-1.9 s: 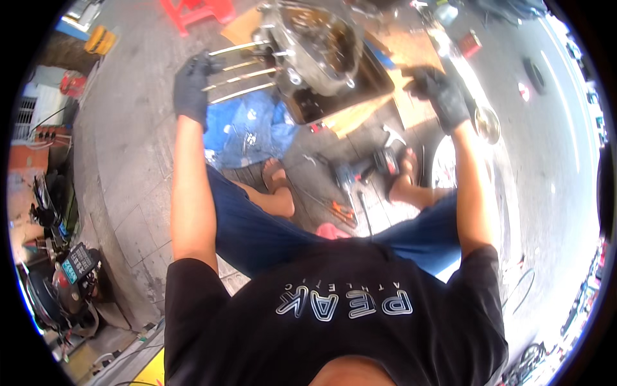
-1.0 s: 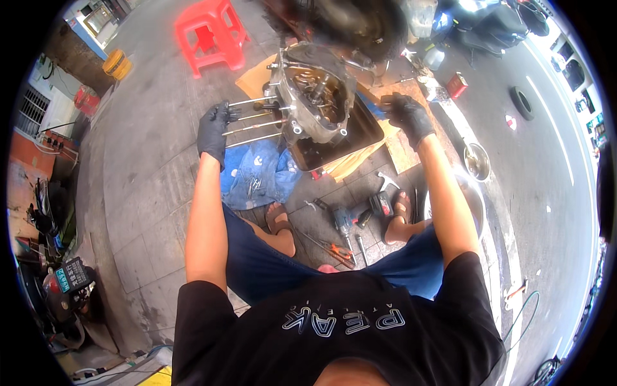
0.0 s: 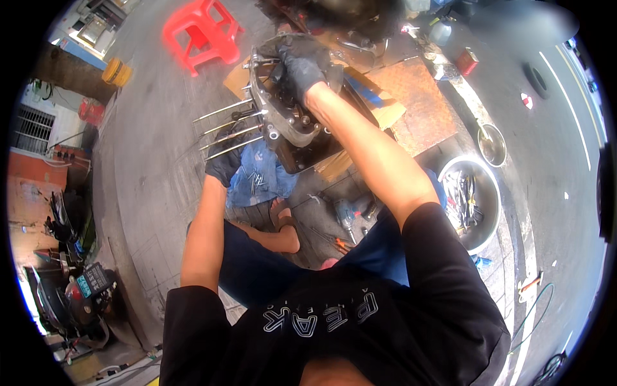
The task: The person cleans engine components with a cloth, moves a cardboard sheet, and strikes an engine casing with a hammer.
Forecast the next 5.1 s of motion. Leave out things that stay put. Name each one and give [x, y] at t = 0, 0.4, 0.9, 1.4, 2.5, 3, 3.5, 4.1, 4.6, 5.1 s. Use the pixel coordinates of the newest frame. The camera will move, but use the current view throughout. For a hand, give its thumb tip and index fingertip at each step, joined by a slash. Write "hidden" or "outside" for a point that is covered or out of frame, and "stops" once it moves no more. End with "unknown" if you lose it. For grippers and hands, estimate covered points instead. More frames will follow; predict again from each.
metal engine crankcase with long studs: [289, 95] [285, 103] [285, 101] [285, 96] [293, 91] [305, 80] [354, 89] [395, 90] [418, 106] [447, 138]
left hand: [232, 129]/[240, 122] [260, 146]/[256, 126] [256, 138]/[256, 120] [250, 133]/[254, 114] [238, 102]/[241, 88] [234, 74]/[233, 58] [292, 20]/[300, 8] [436, 24]/[419, 10] [468, 49]/[458, 51] [483, 103]/[472, 83]
right hand: [276, 54]/[274, 62] [284, 46]/[276, 56] [290, 26]/[283, 38] [343, 30]/[310, 43] [304, 21]/[300, 25] [333, 28]/[329, 35] [367, 45]/[359, 39] [391, 93]/[395, 55] [420, 103]/[423, 79] [445, 144]/[450, 120]

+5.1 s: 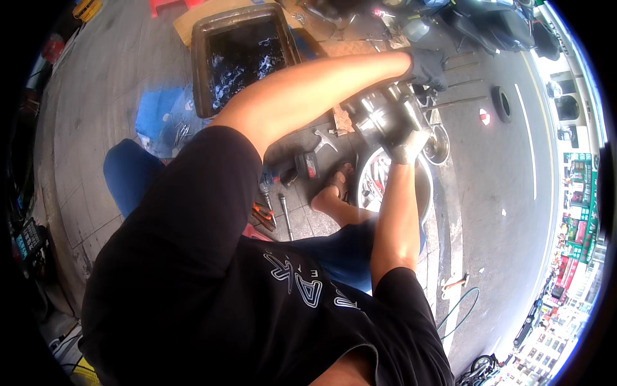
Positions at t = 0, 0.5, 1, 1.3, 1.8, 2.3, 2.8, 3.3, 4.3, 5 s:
metal engine crankcase with long studs: [393, 116] [362, 138] [370, 141] [368, 139] [339, 120] [362, 139] [358, 128] [356, 133] [358, 145] [390, 170]
rectangular metal oil tray: [246, 60] [246, 60] [246, 60] [246, 60] [246, 60] [246, 60] [248, 57] [247, 58] [132, 78] [172, 78]
left hand: [446, 92]/[439, 72] [388, 101]/[381, 87] [390, 99]/[382, 87] [386, 98]/[378, 89] [385, 106]/[372, 85] [362, 89]/[362, 84] [202, 54]/[199, 63] [203, 66]/[201, 69] [111, 99]/[114, 102] [157, 93]/[157, 99]
right hand: [390, 122]/[402, 100] [374, 130]/[367, 123] [394, 130]/[377, 127] [408, 80]/[406, 82] [396, 76]/[411, 89] [415, 94]/[416, 102] [407, 87]/[420, 102] [391, 91]/[404, 99] [403, 101]/[401, 109] [437, 123]/[436, 127]

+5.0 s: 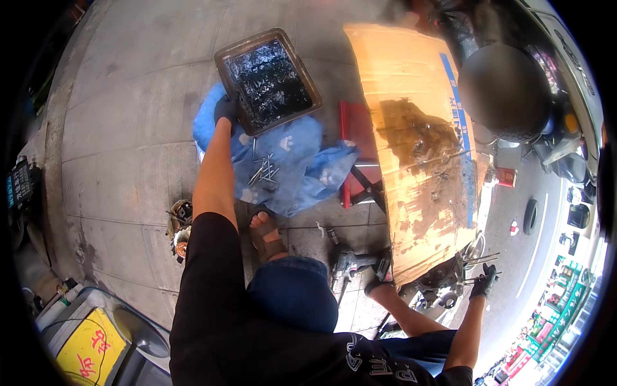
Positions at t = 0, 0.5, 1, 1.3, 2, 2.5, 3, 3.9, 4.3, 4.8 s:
metal engine crankcase with long studs: [442, 282] [436, 259] [439, 260] [440, 262] [430, 256] [436, 268] [439, 275] [436, 261] [437, 270] [437, 263]
oil-stained cardboard sheet with blue stripe: [422, 150] [422, 150] [422, 150] [422, 150] [416, 146] [446, 134] [430, 115] [418, 172] [419, 178] [419, 178]
left hand: [239, 91]/[233, 95] [280, 79]/[286, 75] [366, 178]/[366, 185] [365, 195]/[367, 194] [375, 174]/[379, 156] [410, 131]/[397, 142] [360, 143]/[367, 132] [420, 220]/[421, 200] [450, 288]/[450, 284] [427, 235]/[424, 230]
right hand: [495, 267]/[491, 264] [488, 243]/[484, 244] [487, 240]/[489, 246] [488, 240]/[490, 246] [483, 242]/[485, 247] [483, 256]/[480, 255] [487, 265]/[489, 263] [483, 246]/[477, 250] [485, 253]/[487, 257] [483, 255]/[486, 257]

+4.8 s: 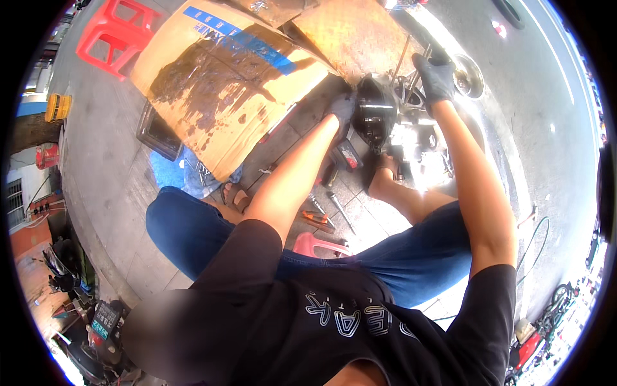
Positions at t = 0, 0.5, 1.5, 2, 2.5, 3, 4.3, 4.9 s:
metal engine crankcase with long studs: [390, 114] [384, 104] [334, 183] [380, 111] [379, 100] [369, 112] [389, 134] [385, 121]
oil-stained cardboard sheet with blue stripe: [227, 82] [227, 82] [227, 82] [227, 82] [227, 82] [227, 82] [232, 68] [219, 66]
left hand: [357, 100]/[355, 98] [365, 105]/[366, 103] [357, 82]/[375, 100] [377, 110]/[378, 121] [371, 123]/[373, 112] [369, 124]/[370, 134] [148, 79]/[161, 71] [140, 86]/[149, 81]
right hand: [415, 59]/[439, 61] [413, 63]/[425, 60] outside/[521, 1] [426, 55]/[440, 49] [412, 62]/[415, 50] [413, 76]/[419, 66] [434, 127]/[439, 133] [445, 144]/[442, 146]

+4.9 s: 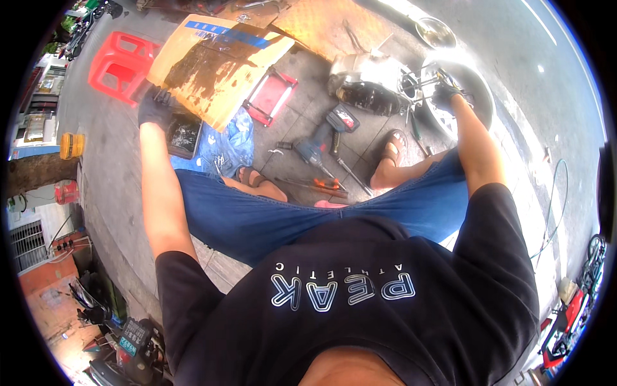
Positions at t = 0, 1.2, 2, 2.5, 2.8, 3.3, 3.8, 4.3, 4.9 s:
oil-stained cardboard sheet with blue stripe: [218, 69] [223, 66] [231, 41] [209, 35] [199, 39] [171, 67] [168, 66] [207, 21] [234, 50]
left hand: [155, 87]/[161, 85] [194, 108]/[198, 111] [191, 117]/[194, 112] [183, 92]/[189, 86] [160, 76]/[185, 65] [159, 87]/[178, 77] [161, 86]/[184, 74] [177, 58]/[181, 52] [235, 66]/[222, 52]
right hand: [432, 92]/[430, 96] [326, 56]/[309, 70] [310, 10]/[308, 4] [270, 1]/outside [235, 25]/[229, 14] [175, 114]/[163, 97] [195, 118]/[175, 81] [228, 38]/[231, 29] [267, 61]/[268, 57]

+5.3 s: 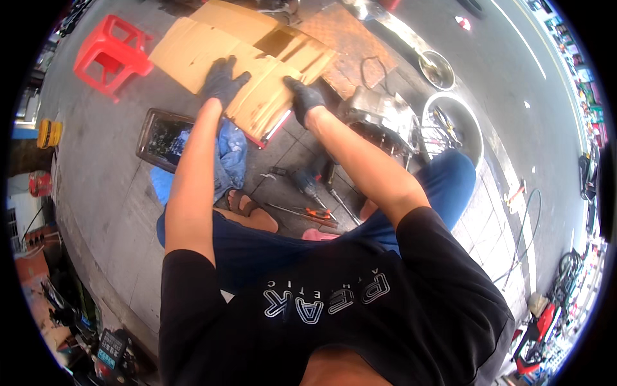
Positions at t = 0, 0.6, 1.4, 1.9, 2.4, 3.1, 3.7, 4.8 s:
metal engine crankcase with long studs: [382, 121] [376, 119] [374, 119] [377, 120] [369, 120] [371, 127] [368, 126] [379, 124]
oil-stained cardboard sheet with blue stripe: [246, 63] [235, 65] [239, 70] [243, 71] [242, 80] [247, 74] [237, 75] [231, 69]
left hand: [245, 76]/[228, 58] [242, 74]/[227, 56] [231, 80]/[221, 61] [233, 74]/[225, 61] [229, 78]/[225, 66] [230, 81]/[226, 70] [224, 82]/[219, 72] [249, 91]/[232, 84]
right hand: [285, 78]/[284, 78] [424, 139]/[423, 124] [410, 138]/[414, 133] [411, 137]/[417, 133] [413, 138]/[414, 134] [407, 150]/[409, 145] [414, 139]/[413, 140] [423, 145]/[414, 152]

